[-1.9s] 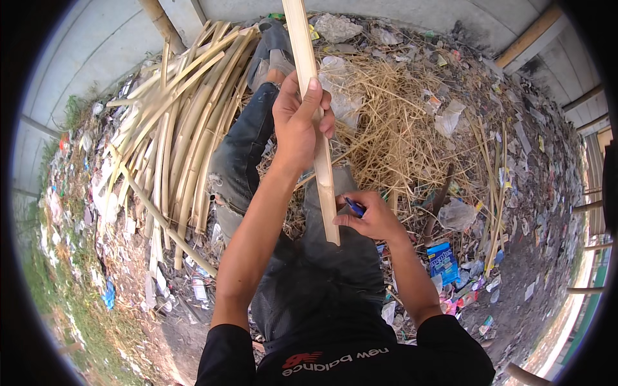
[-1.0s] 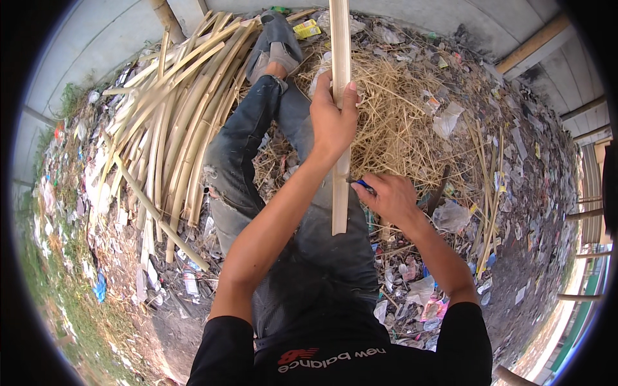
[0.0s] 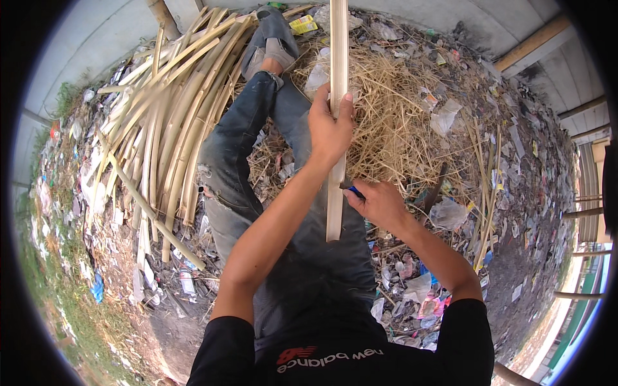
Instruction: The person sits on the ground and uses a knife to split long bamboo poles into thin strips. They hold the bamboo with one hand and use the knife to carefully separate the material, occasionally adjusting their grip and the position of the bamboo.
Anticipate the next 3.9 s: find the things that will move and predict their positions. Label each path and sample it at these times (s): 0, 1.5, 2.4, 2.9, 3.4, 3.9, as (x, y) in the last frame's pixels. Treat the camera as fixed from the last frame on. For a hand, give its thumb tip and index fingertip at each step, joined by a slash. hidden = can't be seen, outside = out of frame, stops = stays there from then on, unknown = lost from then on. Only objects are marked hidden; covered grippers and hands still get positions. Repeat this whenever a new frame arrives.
pale shaved bamboo strip: (339, 92) (278, 61) (331, 81) (337, 91) (293, 71) (339, 80)
small blue utility knife: (354, 191) (408, 187) (357, 183) (349, 207) (364, 207) (344, 181)
left hand: (351, 95)/(343, 88) (284, 16)/(285, 20) (336, 73)/(342, 73) (337, 87)/(349, 86) (279, 49)/(314, 45) (325, 55)/(369, 58)
right hand: (347, 194)/(360, 192) (398, 176)/(401, 182) (349, 187)/(365, 186) (341, 212)/(354, 212) (354, 218)/(364, 216) (341, 187)/(358, 185)

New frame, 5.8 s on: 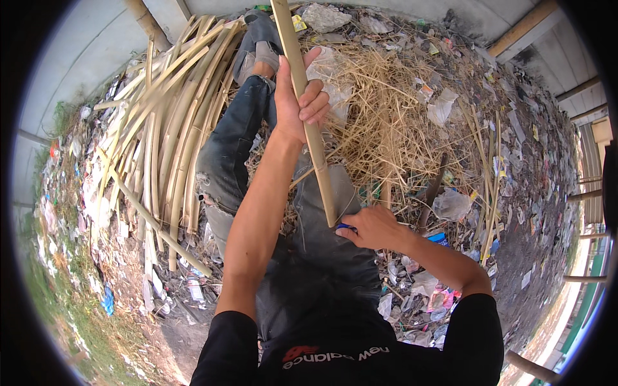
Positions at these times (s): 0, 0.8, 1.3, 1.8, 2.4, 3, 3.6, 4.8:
pale shaved bamboo strip: (299, 79) (263, 64) (254, 79) (260, 95) (264, 100) (267, 86) (265, 140) (486, 179)
small blue utility knife: (344, 227) (386, 170) (382, 205) (404, 208) (412, 204) (419, 196) (424, 215) (414, 217)
left hand: (279, 60)/(320, 50) (297, 68)/(292, 75) (192, 11)/(203, 2) (117, 13)/(141, 1) (128, 27)/(146, 29) (227, 55)/(206, 26) (107, 67)/(116, 57) (209, 218)/(190, 211)
right hand: (343, 234)/(351, 230) (357, 179)/(367, 149) (368, 205)/(373, 187) (395, 212)/(397, 199) (399, 200)/(409, 194) (409, 188)/(416, 186) (408, 220)/(417, 214) (413, 216)/(416, 210)

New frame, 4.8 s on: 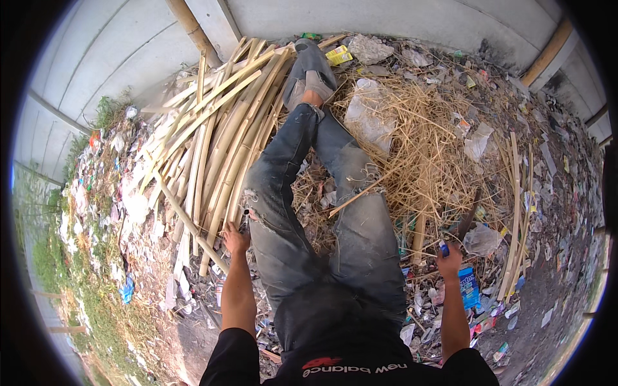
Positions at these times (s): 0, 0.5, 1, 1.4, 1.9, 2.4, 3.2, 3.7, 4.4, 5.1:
small blue utility knife: (444, 249) (425, 211) (406, 194) (406, 199) (407, 204) (407, 209) (418, 223) (417, 254) stops
wide split bamboo slat: (210, 150) (210, 150) (210, 150) (204, 158) (210, 158) (241, 153) (94, 148) (129, 131) (97, 202) (67, 208)
greenish narrow bamboo strip: (187, 222) (187, 222) (187, 222) (187, 222) (187, 222) (187, 222) (187, 222) (187, 222) (187, 222) (205, 221)
left hand: (246, 232)/(229, 222) (225, 221)/(210, 216) (206, 213)/(195, 209) (201, 213)/(200, 214) (203, 202)/(200, 209) (226, 218)/(217, 215) (145, 155)/(143, 159) (199, 158)/(196, 161) (154, 197)/(149, 203) (121, 222)/(119, 227)
right hand: (443, 249)/(447, 243) (422, 210)/(424, 208) (404, 197)/(408, 195) (408, 200)/(409, 196) (406, 205)/(404, 199) (403, 208)/(404, 207) (418, 229)/(424, 222) (382, 186)/(388, 176) (405, 230)/(409, 225) (257, 269)/(247, 243)

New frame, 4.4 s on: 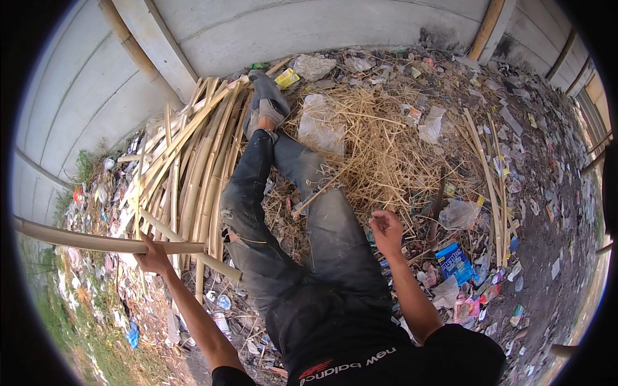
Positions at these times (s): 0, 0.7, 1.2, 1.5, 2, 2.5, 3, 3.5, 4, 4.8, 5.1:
wide split bamboo slat: (92, 242) (66, 249) (80, 261) (111, 213) (242, 59) (218, 55) (179, 64) (232, 47) (263, 54) (250, 65) (269, 62)
machete: (437, 203) (437, 203) (437, 203) (437, 203) (437, 203) (437, 203) (437, 203) (437, 203) (437, 203) (500, 184) (474, 83)
greenish narrow bamboo strip: (185, 247) (185, 253) (148, 193) stops
left hand: (142, 232)/(139, 238) (116, 251)/(115, 257) (130, 258)/(129, 264) (171, 232)/(166, 241) (230, 181)/(205, 161) (75, 177)/(82, 148) (89, 12)/outside (244, 32)/(254, 35) (272, 46)/(280, 51) (250, 59)/(256, 62) (270, 56)/(270, 61)
right hand: (372, 221)/(375, 216) (242, 282)/(228, 259) (229, 300)/(221, 289) (202, 256)/(197, 213) (179, 109)/(192, 84) (144, 103)/(149, 72) (194, 107)/(200, 69) (429, 212)/(436, 211) (433, 237)/(439, 239) (502, 192)/(499, 194) (470, 115)/(449, 107)

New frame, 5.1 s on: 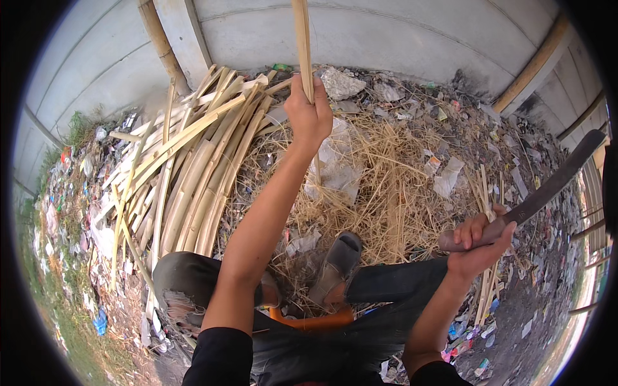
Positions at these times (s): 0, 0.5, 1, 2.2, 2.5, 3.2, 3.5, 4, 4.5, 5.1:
wide split bamboo slat: (307, 77) (294, 69) (295, 68) (275, 56) (275, 55) (353, 74) (314, 75) (297, 71) (298, 59) (275, 56)
machete: (536, 201) (389, 143) (354, 174) (394, 137) (339, 184) (373, 197) (483, 196) (454, 170) (397, 153) (301, 199)
left hand: (318, 78)/(315, 83) (306, 76)/(306, 84) (303, 79)/(311, 87) (296, 85)/(301, 97) (296, 87)/(301, 99) (356, 94)/(347, 100) (325, 87)/(323, 95) (310, 84)/(312, 95) (312, 86)/(317, 96) (291, 84)/(298, 97)
right hand: (515, 223)/(497, 203) (385, 171)/(367, 194) (361, 205)/(345, 228) (404, 184)/(367, 204) (349, 230)/(327, 249) (361, 233)/(355, 229) (435, 233)/(393, 212) (415, 214)/(379, 216) (375, 211)/(347, 227) (322, 228)/(312, 250)

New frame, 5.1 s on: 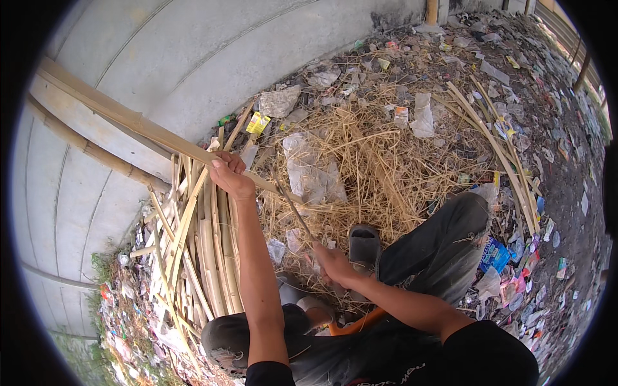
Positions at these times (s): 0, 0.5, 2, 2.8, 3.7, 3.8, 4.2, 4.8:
wide split bamboo slat: (183, 147) (189, 144) (174, 183) (199, 167) (210, 161) (204, 165) (199, 168) (189, 173)
machete: (301, 222) (306, 225) (321, 164) (333, 183) (333, 227) (332, 200) (316, 233) (303, 228)
left hand: (208, 159)/(224, 159) (216, 156)/(230, 159) (193, 175)/(209, 186) (216, 175)/(234, 175) (224, 165)/(237, 168) (219, 169)/(233, 171) (214, 169)/(230, 173) (210, 175)/(226, 183)
right hand: (317, 244)/(321, 266) (323, 242)/(322, 263) (337, 213)/(334, 238) (345, 215)/(339, 239) (341, 235)/(340, 259) (343, 218)/(338, 244) (329, 253)/(332, 269) (322, 256)/(329, 269)

